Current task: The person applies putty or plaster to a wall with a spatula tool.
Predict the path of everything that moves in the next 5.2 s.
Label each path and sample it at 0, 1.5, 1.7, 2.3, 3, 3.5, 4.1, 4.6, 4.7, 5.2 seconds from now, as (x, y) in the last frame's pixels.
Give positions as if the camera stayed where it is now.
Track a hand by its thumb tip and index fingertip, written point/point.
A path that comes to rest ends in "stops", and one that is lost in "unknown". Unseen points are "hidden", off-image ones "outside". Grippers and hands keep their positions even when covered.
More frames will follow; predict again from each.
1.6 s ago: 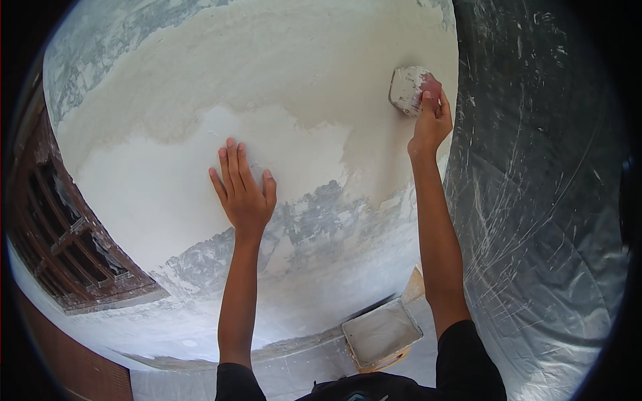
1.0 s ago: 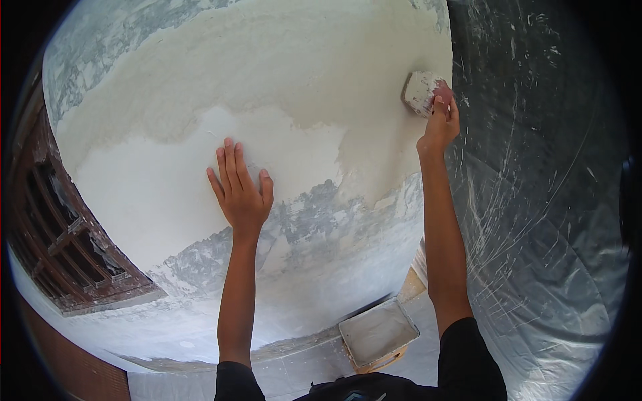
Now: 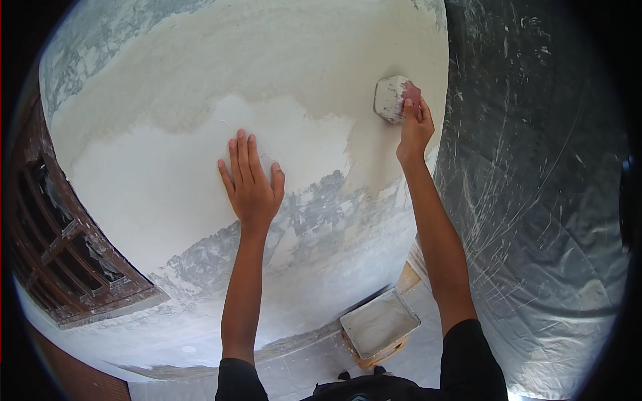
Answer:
red plastic putty scraper: (396, 99) (395, 309) (400, 322) (404, 319) (408, 324) (410, 323) (420, 319) (411, 302) (409, 292) (399, 226)
left hand: (270, 165)/(250, 138) (355, 325)/(347, 312) (356, 350)/(348, 339) (359, 363)/(348, 355) (359, 362)/(348, 355) (359, 363)/(348, 356) (357, 363)/(347, 356) (348, 337)/(336, 327) (344, 326)/(332, 315) (312, 261)/(297, 240)
right hand: (406, 102)/(410, 94) (402, 304)/(399, 302) (406, 319)/(403, 316) (411, 320)/(407, 318) (414, 321)/(408, 320) (414, 319)/(408, 318) (423, 312)/(417, 311) (417, 298)/(413, 295) (417, 289)/(413, 284) (411, 232)/(406, 219)

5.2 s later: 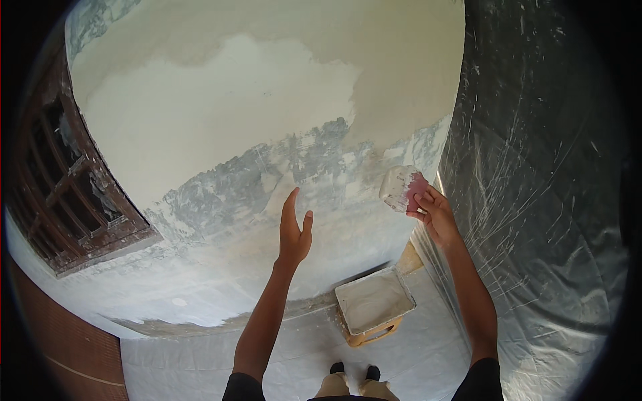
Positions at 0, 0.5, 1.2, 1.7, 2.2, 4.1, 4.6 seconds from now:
red plastic putty scraper: (403, 188) (362, 82) (328, 80) (330, 89) (329, 112) (419, 64) (367, 63)
left hand: (309, 213)/(296, 189) (267, 126)/(250, 91) (256, 110)/(244, 79) (264, 109)/(250, 83) (269, 111)/(254, 83) stops
right hand: (415, 196)/(411, 183) (377, 102)/(374, 86) (337, 103)/(328, 83) (341, 107)/(336, 97) (324, 122)/(335, 127) (425, 64)/(434, 59) (375, 65)/(389, 51)

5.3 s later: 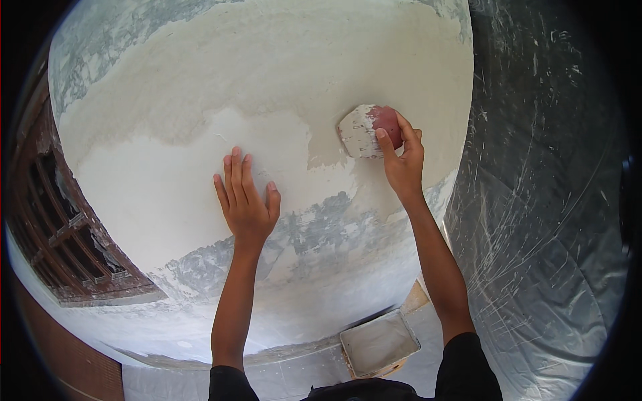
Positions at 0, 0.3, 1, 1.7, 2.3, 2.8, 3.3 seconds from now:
red plastic putty scraper: (369, 130) (391, 120) (409, 121) (432, 116) (412, 120) (383, 132) (382, 133)
right hand: (376, 133)/(388, 111) (400, 120)/(410, 104) (411, 122)/(424, 109) (441, 116)/(451, 106) (417, 123)/(431, 111) (393, 133)/(402, 117) (397, 130)/(407, 115)

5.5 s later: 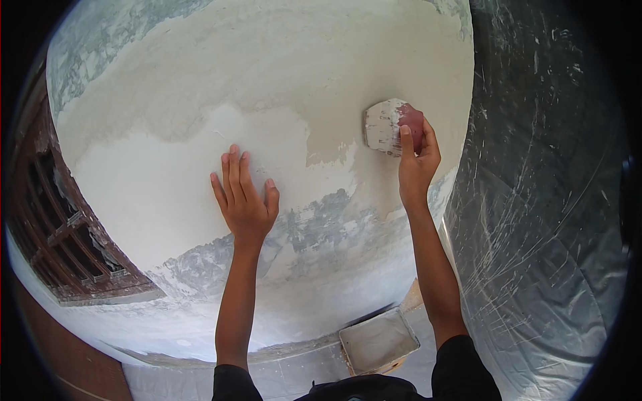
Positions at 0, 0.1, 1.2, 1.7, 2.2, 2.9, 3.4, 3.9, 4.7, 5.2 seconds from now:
red plastic putty scraper: (393, 127) (368, 140) (385, 140) (397, 134) (343, 144) (335, 128) (390, 126) (391, 134) (412, 180) (406, 264)
right hand: (404, 126)/(412, 112) (380, 138)/(392, 121) (399, 139)/(407, 126) (407, 132)/(416, 122) (351, 145)/(361, 126) (346, 127)/(355, 105) (402, 124)/(408, 111) (405, 132)/(411, 121) (422, 181)/(425, 172) (416, 259)/(414, 253)

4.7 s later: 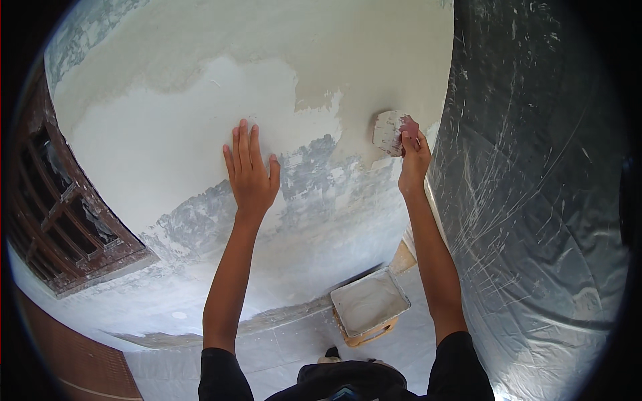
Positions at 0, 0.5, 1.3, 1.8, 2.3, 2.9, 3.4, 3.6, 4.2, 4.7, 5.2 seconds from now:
red plastic putty scraper: (395, 132) (393, 217) (395, 300) (399, 305) (396, 308) (382, 313) (382, 316) (383, 313) (385, 261) (375, 160) (345, 108)
left hand: (269, 156)/(255, 127) (326, 231)/(317, 207) (340, 320)/(333, 307) (345, 335)/(336, 325) (345, 336)/(336, 327) (343, 336)/(334, 327) (339, 334)/(330, 325) unknown
right hand: (405, 133)/(408, 126) (403, 213)/(400, 207) (400, 296)/(397, 293) (403, 300)/(399, 300) (402, 305)/(396, 304) (388, 312)/(382, 309) (379, 310)/(379, 310) (382, 304)/(381, 305) (392, 253)/(384, 250) (389, 165)/(385, 152) (354, 131)/(350, 112)

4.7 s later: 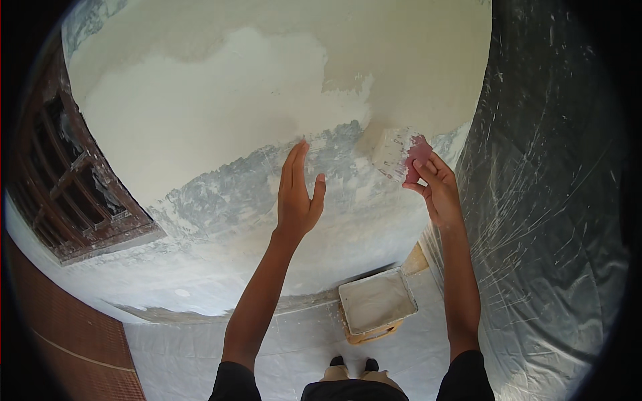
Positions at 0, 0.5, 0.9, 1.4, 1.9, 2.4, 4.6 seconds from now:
red plastic putty scraper: (402, 155) (376, 96) (357, 102) (359, 107) (348, 139) (392, 95) (405, 78)
left hand: (318, 175)/(305, 144) (287, 107)/(276, 75) (283, 109)/(273, 80) (293, 113)/(280, 81) (298, 114)/(284, 81) (296, 112)/(281, 80) (291, 113)/(274, 82)
right hand: (417, 162)/(413, 148) (384, 122)/(382, 100) (364, 127)/(358, 107) (368, 123)/(360, 111) (354, 161)/(346, 146) (393, 99)/(405, 84) (409, 81)/(420, 64)

